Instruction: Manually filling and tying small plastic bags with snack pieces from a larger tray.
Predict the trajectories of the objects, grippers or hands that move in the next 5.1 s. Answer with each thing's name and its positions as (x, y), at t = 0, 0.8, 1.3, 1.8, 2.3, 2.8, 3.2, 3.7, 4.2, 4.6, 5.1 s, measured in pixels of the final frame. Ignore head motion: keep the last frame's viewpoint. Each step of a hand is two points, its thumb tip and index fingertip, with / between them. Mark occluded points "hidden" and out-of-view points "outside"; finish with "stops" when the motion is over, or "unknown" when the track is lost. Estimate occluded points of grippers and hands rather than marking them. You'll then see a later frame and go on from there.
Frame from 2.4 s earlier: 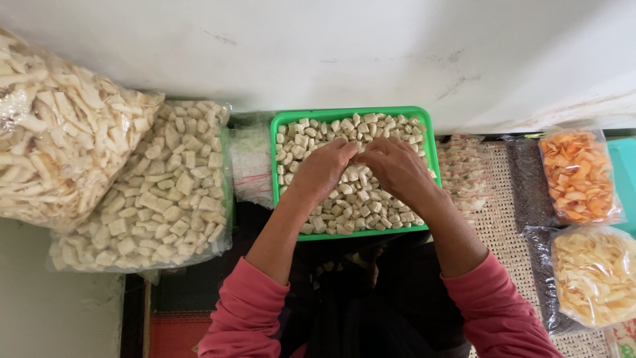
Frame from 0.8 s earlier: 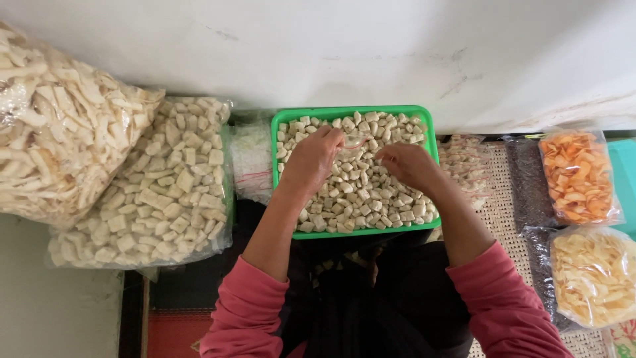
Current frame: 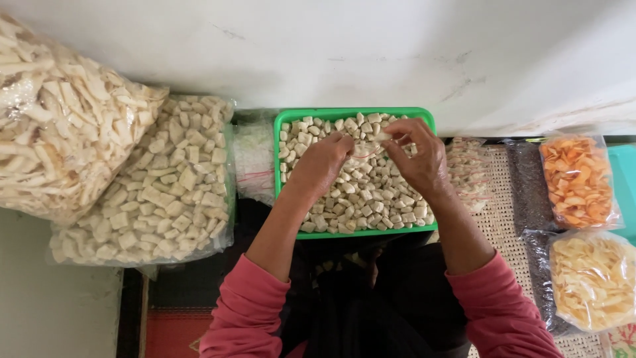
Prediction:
right hand: (382, 140)/(386, 129) (380, 156)/(364, 154) (402, 150)/(391, 143) (381, 162)/(381, 155) (390, 146)/(387, 137) (369, 156)/(368, 150) (371, 154)/(369, 158) (409, 141)/(391, 137) (389, 161)/(391, 156) stops

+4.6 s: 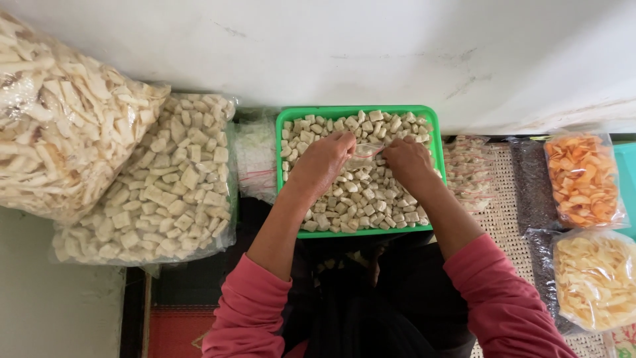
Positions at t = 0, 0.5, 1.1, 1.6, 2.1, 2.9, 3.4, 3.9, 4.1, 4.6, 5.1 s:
right hand: (388, 163)/(388, 159) (390, 163)/(390, 156) (386, 140)/(386, 127) (366, 153)/(367, 152) (386, 153)/(368, 153) (392, 156)/(389, 156) (388, 143)/(385, 146) (384, 160)/(389, 153) (394, 137)/(395, 127) (364, 153)/(366, 151) (381, 150)/(365, 152)

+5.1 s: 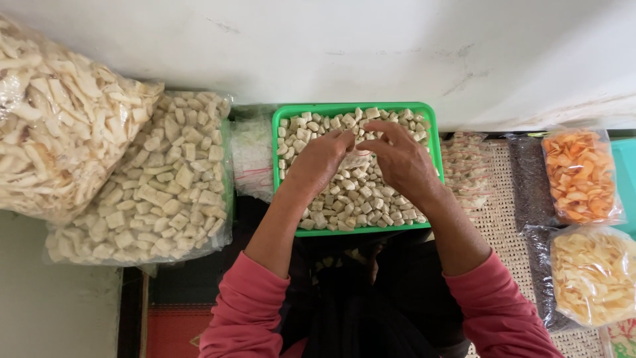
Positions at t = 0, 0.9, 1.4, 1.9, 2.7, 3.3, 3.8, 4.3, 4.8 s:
right hand: (378, 146)/(362, 148) (400, 157)/(394, 153) (386, 158)/(382, 147) (383, 155)/(380, 151) (386, 140)/(386, 129) (364, 152)/(360, 151) (360, 147)/(362, 144) (380, 153)/(358, 146) (400, 153)/(396, 154)

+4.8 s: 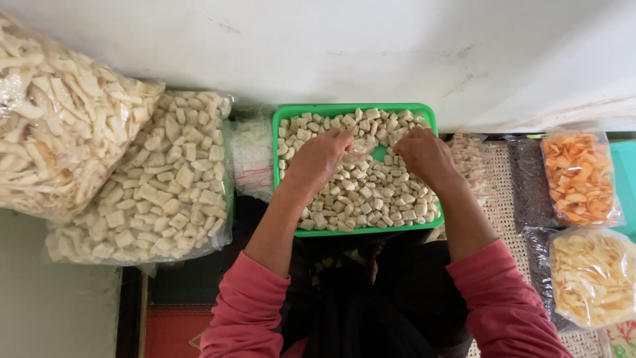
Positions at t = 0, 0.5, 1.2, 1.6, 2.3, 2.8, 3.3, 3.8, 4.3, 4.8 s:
small clear zip bag: (361, 148) (364, 147) (364, 147) (358, 156) (360, 155) (359, 163) (362, 166) (367, 164) (366, 163) (385, 165)
left hand: (341, 149)/(345, 151) (343, 149)/(344, 150) (343, 148)/(347, 148) (345, 148)/(350, 149) (348, 150)/(351, 150) (356, 157)/(353, 151) (361, 152)/(368, 125) (363, 149)/(366, 141) (366, 141)/(370, 140) (382, 149)/(371, 152)
right hand: (401, 152)/(397, 153) (396, 163)/(391, 154) (387, 137)/(390, 130) (362, 146)/(362, 145) (368, 155)/(361, 143) (367, 162)/(364, 151) (374, 158)/(377, 149) (376, 157)/(383, 142) (379, 148)/(378, 139) (392, 153)/(395, 152)

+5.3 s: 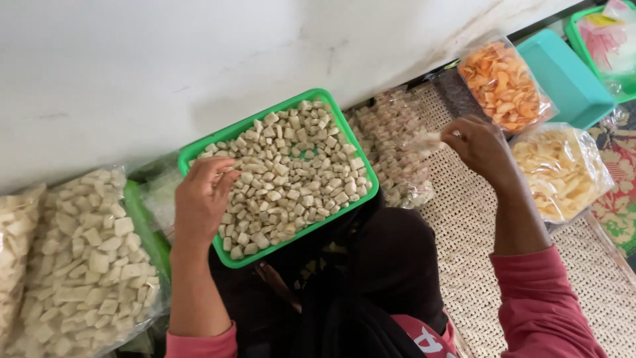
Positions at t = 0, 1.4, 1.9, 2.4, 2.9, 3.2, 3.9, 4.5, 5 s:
left hand: (238, 171)/(233, 163) (194, 193)/(182, 184) (81, 209)/(63, 199) (2, 256)/outside outside outside outside outside (91, 212)/(47, 196)
right hand: (441, 139)/(444, 136) (438, 142)/(437, 143) (434, 140)/(426, 134) (319, 129)/(323, 120) (158, 232)/(155, 217) (161, 223)/(171, 216) (161, 221)/(166, 221) (157, 222)/(159, 218) (148, 182)/(141, 185)

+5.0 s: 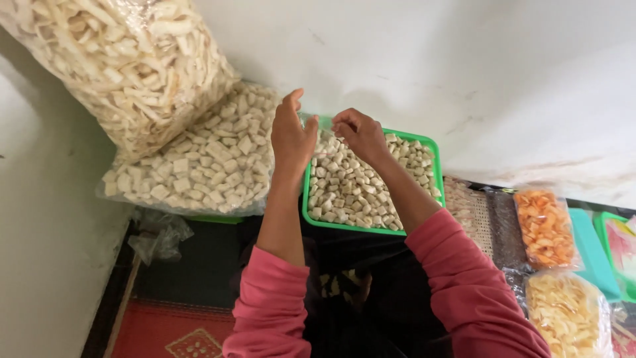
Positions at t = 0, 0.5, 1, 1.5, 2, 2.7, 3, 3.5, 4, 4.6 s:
small clear zip bag: (326, 139) (368, 132) (407, 149) (415, 167) (412, 161) (409, 150) stops
left hand: (314, 118)/(301, 91) (317, 141)/(318, 115) (332, 144)/(326, 111) (409, 163)/(408, 161) (409, 170)/(397, 163) (404, 162)/(391, 154) (409, 160)/(404, 153) (404, 155)/(397, 149) (415, 162)/(404, 154) (405, 157)/(397, 150)
right hand: (340, 126)/(334, 125) (389, 131)/(384, 125) (422, 149)/(419, 143) (427, 156)/(423, 152) (431, 156)/(421, 146) (431, 152)/(428, 144) (423, 153)/(419, 143) (427, 155)/(427, 139) (425, 151)/(420, 142) (428, 152)/(426, 144)

